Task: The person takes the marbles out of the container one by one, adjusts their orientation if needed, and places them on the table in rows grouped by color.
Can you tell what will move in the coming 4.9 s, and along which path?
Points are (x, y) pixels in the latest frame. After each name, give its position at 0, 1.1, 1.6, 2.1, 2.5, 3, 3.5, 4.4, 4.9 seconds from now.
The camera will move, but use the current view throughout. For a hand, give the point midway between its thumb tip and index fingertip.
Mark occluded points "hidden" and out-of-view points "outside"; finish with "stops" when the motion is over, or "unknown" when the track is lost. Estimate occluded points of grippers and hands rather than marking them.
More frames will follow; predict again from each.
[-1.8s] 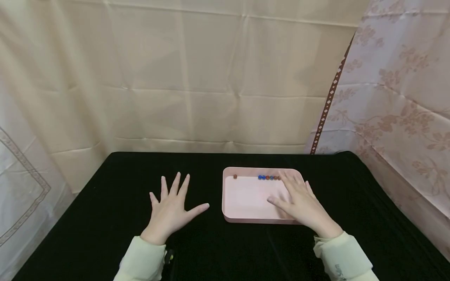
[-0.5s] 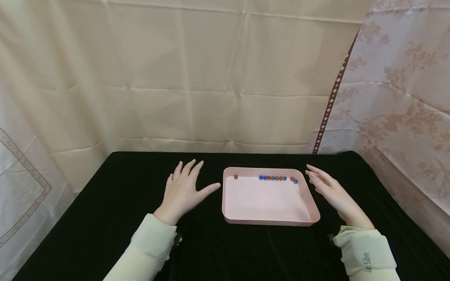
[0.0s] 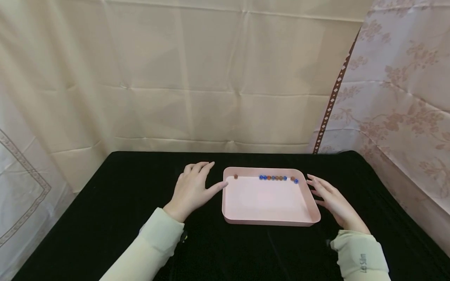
left hand: (220, 172) (240, 175) (241, 181) (242, 177) (241, 176) (236, 175) (238, 178) stops
right hand: (311, 177) (309, 195) (311, 198) stops

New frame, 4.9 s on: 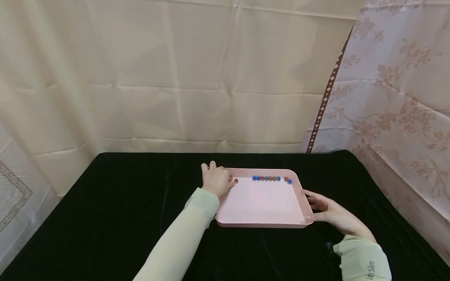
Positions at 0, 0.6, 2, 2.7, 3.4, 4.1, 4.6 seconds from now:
orange glass marble: (236, 180) (244, 178) (251, 178) (251, 178) (250, 178) (248, 179) (253, 177)
left hand: (233, 181) (237, 178) (249, 170) (254, 177) (254, 182) (251, 182) (255, 179)

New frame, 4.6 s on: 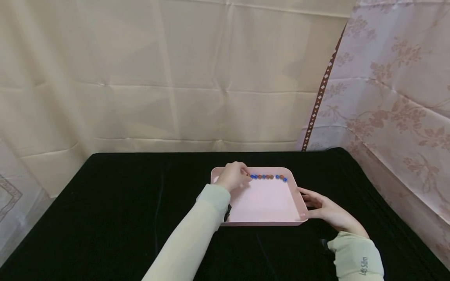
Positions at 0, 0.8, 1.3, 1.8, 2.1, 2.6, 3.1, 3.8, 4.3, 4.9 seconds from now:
orange glass marble: (248, 176) (256, 176) (259, 182) (257, 189) (250, 193) (244, 200) (241, 209) (249, 222) (257, 234) (254, 243)
left hand: (251, 178) (260, 178) (263, 186) (261, 192) (255, 195) (249, 202) (245, 210) (254, 225) (261, 237) (258, 247)

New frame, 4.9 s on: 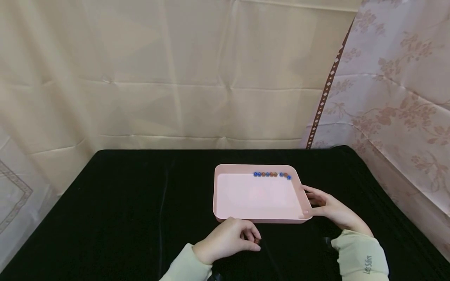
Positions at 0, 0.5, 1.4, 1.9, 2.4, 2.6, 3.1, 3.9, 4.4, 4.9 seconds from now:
left hand: (261, 245) (255, 246) (252, 248) (251, 248) (252, 247) (252, 247) (250, 244) (255, 202) (265, 179) (265, 167)

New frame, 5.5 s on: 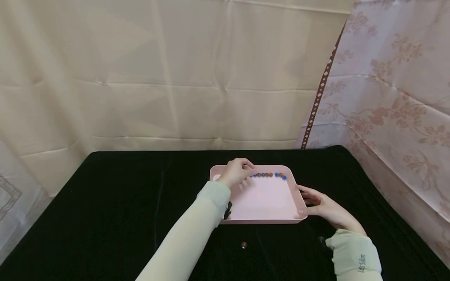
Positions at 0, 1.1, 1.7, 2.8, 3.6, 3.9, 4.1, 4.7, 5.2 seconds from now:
blue glass marble: hidden (249, 176) (247, 179) (252, 175) (255, 175) (256, 178) (257, 182) (256, 197) (255, 208)
left hand: (256, 170) (253, 178) (250, 182) (257, 178) (258, 178) (259, 181) (260, 186) (259, 200) (259, 211)

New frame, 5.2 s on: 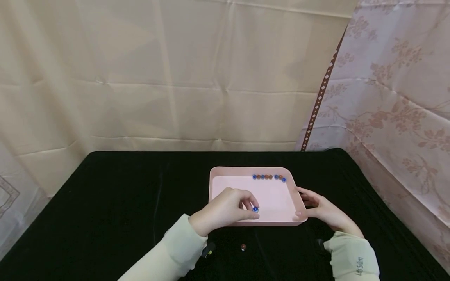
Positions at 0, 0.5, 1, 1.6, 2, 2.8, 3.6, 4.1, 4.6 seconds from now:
blue glass marble: (255, 209) (255, 220) (255, 235) (254, 248) (251, 255) (246, 258) (243, 263) stops
left hand: (259, 213) (258, 225) (259, 240) (258, 252) (255, 259) (250, 264) (247, 268) stops

